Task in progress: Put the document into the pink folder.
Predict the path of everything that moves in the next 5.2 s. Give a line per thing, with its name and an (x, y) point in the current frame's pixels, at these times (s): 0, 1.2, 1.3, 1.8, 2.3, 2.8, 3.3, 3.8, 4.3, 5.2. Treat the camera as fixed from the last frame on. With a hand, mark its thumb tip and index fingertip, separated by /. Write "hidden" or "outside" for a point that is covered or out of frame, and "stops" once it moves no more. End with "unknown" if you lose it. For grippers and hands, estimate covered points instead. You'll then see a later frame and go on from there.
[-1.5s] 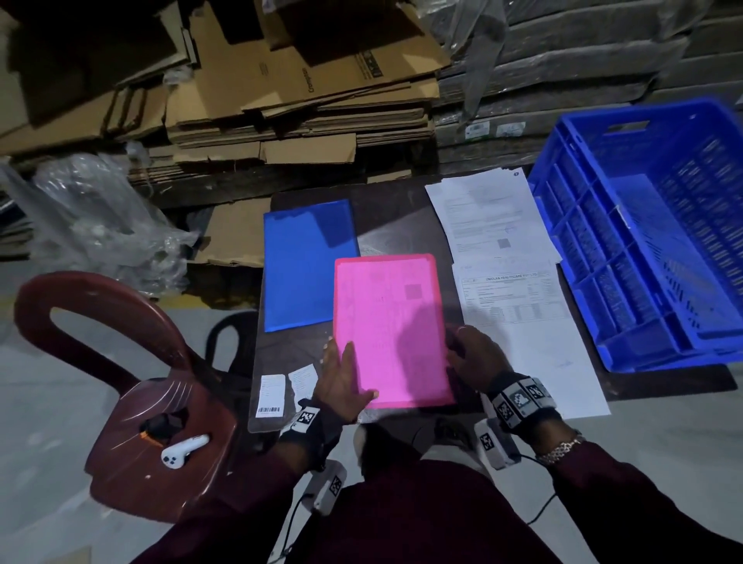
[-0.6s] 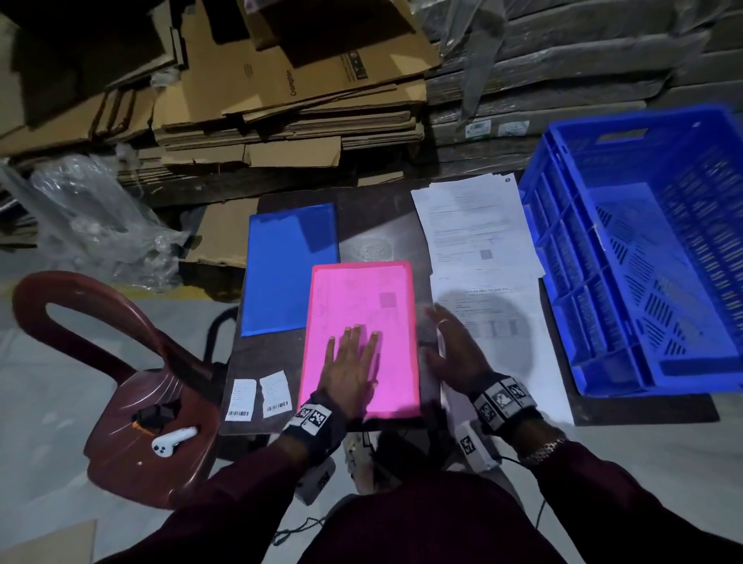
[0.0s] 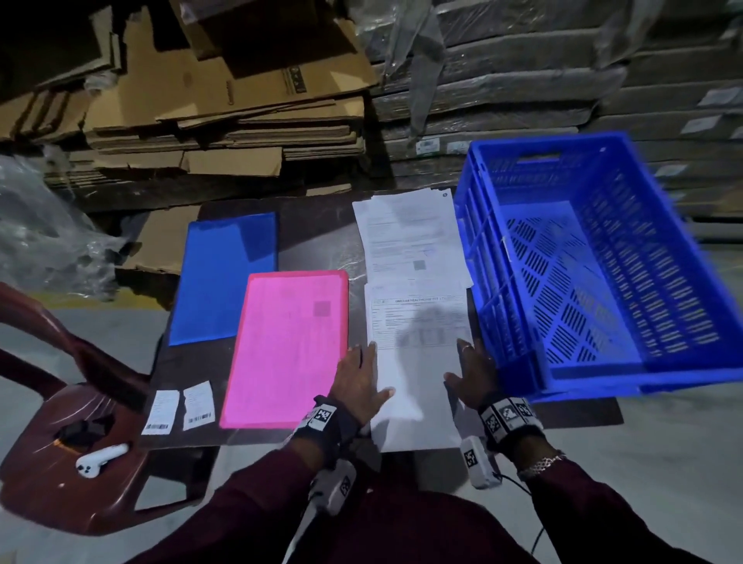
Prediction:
white document with printed table: (419, 363) (423, 361) (420, 359) (414, 341) (416, 307) (409, 318) (421, 315) (429, 306) (431, 309) (383, 327)
left hand: (395, 389)/(371, 344) (398, 370)/(390, 326) (389, 370)/(388, 325) (378, 357)/(348, 301) (356, 327)/(378, 323) (356, 350)/(379, 339) (376, 349)/(400, 329) (396, 335)/(399, 310) (392, 331)/(399, 313) (347, 331)/(343, 307)
right hand: (444, 373)/(458, 341) (450, 369)/(446, 332) (456, 367)/(442, 329) (461, 346)/(454, 314) (468, 334)/(457, 299) (465, 346)/(444, 316) (460, 346)/(440, 321) (468, 332)/(458, 301) (468, 331)/(454, 306) (420, 332)/(423, 288)

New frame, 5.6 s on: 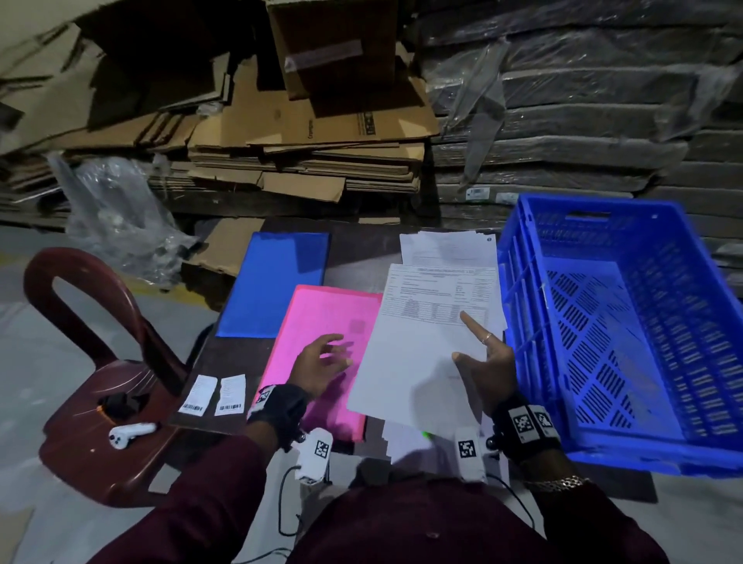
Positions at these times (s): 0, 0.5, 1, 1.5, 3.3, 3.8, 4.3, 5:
white document with printed table: (430, 345) (449, 352) (425, 378) (408, 389) (392, 372) (382, 366) hidden hidden
left hand: (351, 364)/(346, 340) (380, 409)/(351, 381) (332, 387)/(333, 382) (332, 392)/(333, 388) unknown
right hand: (459, 355)/(465, 314) (481, 364)/(482, 321) (458, 384)/(457, 339) (440, 391)/(435, 356) (416, 383)/(405, 366) (392, 390)/(387, 374) (377, 386)/(375, 380) (357, 404)/(366, 356)

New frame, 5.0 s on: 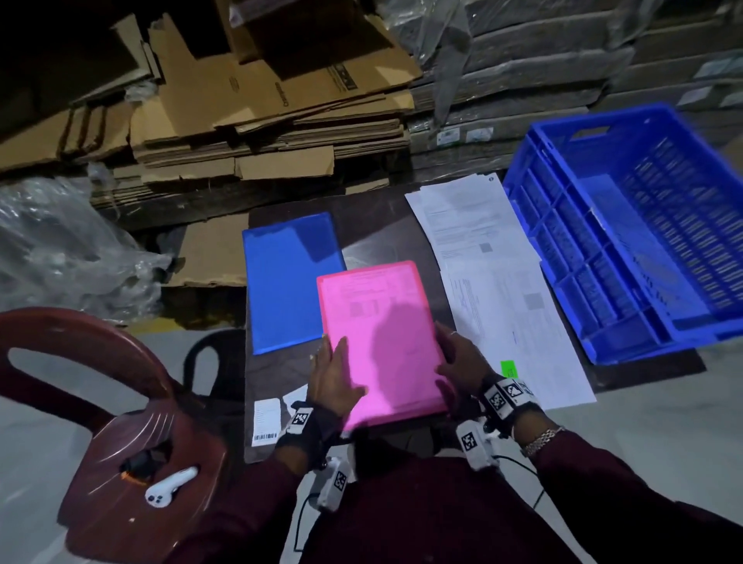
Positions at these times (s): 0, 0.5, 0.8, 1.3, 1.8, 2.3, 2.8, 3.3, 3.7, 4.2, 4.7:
white document with green sticker: (517, 331) (517, 331) (517, 331) (517, 331) (517, 331) (507, 337) (504, 337) (506, 331) (506, 324) (522, 275) (521, 293)
left hand: (376, 388)/(342, 339) (358, 402)/(375, 353) (365, 398)/(369, 349) (374, 400)/(364, 345) (377, 373)/(373, 336) (476, 348)/(465, 321) (501, 350)/(478, 323) (501, 347)/(488, 317) (496, 341)/(464, 297) (485, 312)/(512, 279) (487, 318)/(512, 310)
right hand: (442, 374)/(429, 326) (412, 349)/(425, 299) (417, 350)/(419, 300) (416, 384)/(408, 327) (438, 352)/(435, 334) (530, 336)/(532, 310) (537, 346)/(546, 302) (548, 332)/(556, 284) (558, 328)/(566, 279) (580, 285)/(587, 248) (578, 295)/(574, 282)

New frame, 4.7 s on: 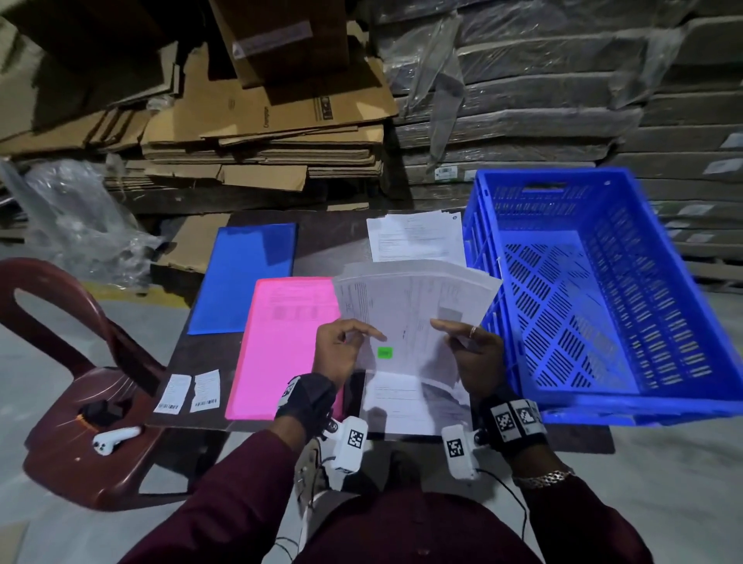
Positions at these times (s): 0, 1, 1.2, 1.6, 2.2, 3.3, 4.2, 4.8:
white document with green sticker: (412, 326) (417, 324) (400, 334) (386, 322) (433, 316) (394, 322) (390, 326) (374, 350)
left hand: (359, 340)/(379, 337) (366, 331)/(369, 321) (354, 330)/(352, 323) (294, 337)/(297, 321) (349, 394)/(326, 377) (309, 388)/(309, 389) (321, 387)/(310, 381) (324, 390)/(321, 372)
right hand: (449, 336)/(436, 321) (451, 341)/(444, 318) (434, 346)/(441, 314) (400, 330)/(406, 299) (442, 323)/(444, 297) (412, 326)/(411, 297) (407, 328)/(406, 300) (391, 347)/(378, 316)

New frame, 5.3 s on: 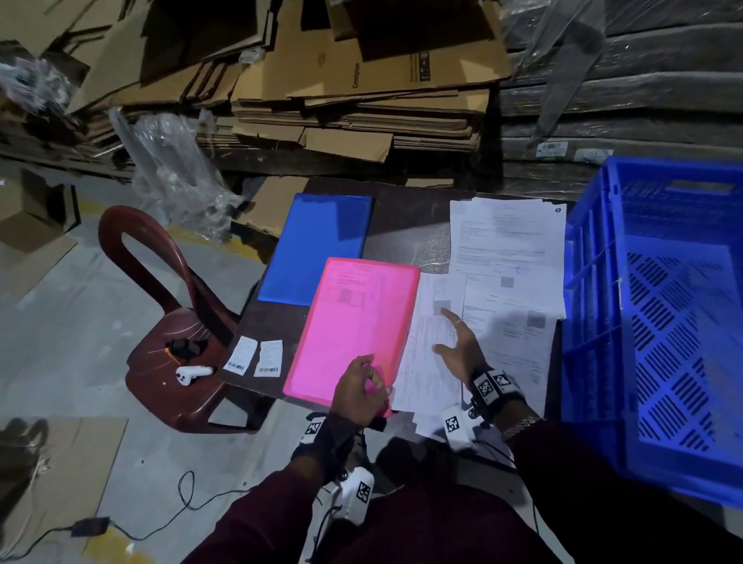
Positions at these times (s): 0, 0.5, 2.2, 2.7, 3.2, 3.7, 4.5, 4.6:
right hand: (437, 350)/(441, 314) (444, 352)/(444, 321) (428, 361)/(419, 339) (397, 350)/(407, 338) (406, 392)/(399, 362) (393, 384)/(393, 356) (383, 376)/(390, 349) (391, 380)/(399, 355)

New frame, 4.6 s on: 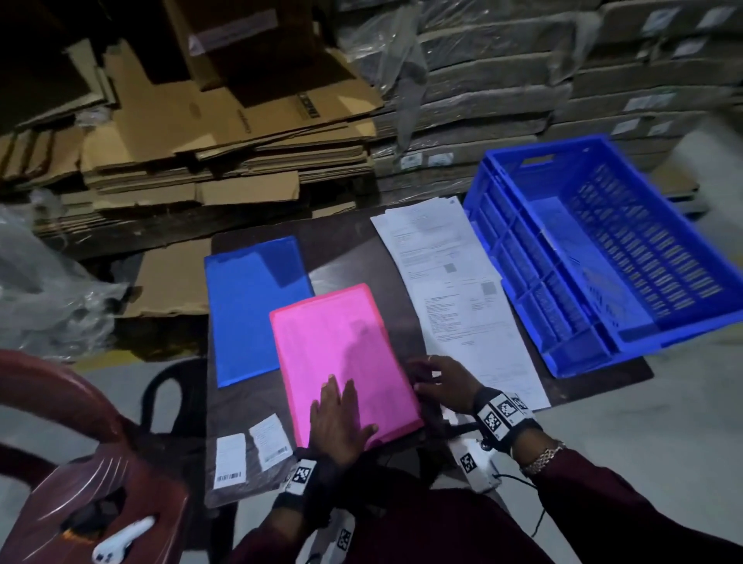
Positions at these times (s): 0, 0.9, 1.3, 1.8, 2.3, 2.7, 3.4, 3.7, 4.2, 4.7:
white document with QR code: (482, 343) (477, 345) (483, 351) (491, 335) (491, 304) (487, 305) (478, 308) (480, 309) (460, 340) (458, 326)
left hand: (378, 419)/(346, 377) (481, 383)/(443, 345) (485, 384)/(476, 365) (466, 371)/(474, 355) (453, 344)/(477, 332) (458, 347)/(468, 323) (458, 348)/(469, 332) (463, 355)/(469, 335) (440, 368)/(429, 339) (386, 379)/(375, 358)
right hand: (416, 389)/(407, 365) (506, 367)/(509, 324) (509, 366)/(506, 322) (531, 350)/(535, 291) (516, 325)/(513, 310) (516, 330)/(511, 311) (510, 323)/(504, 321) (511, 333)/(512, 322) (496, 335)/(492, 303) (488, 329)/(483, 303)

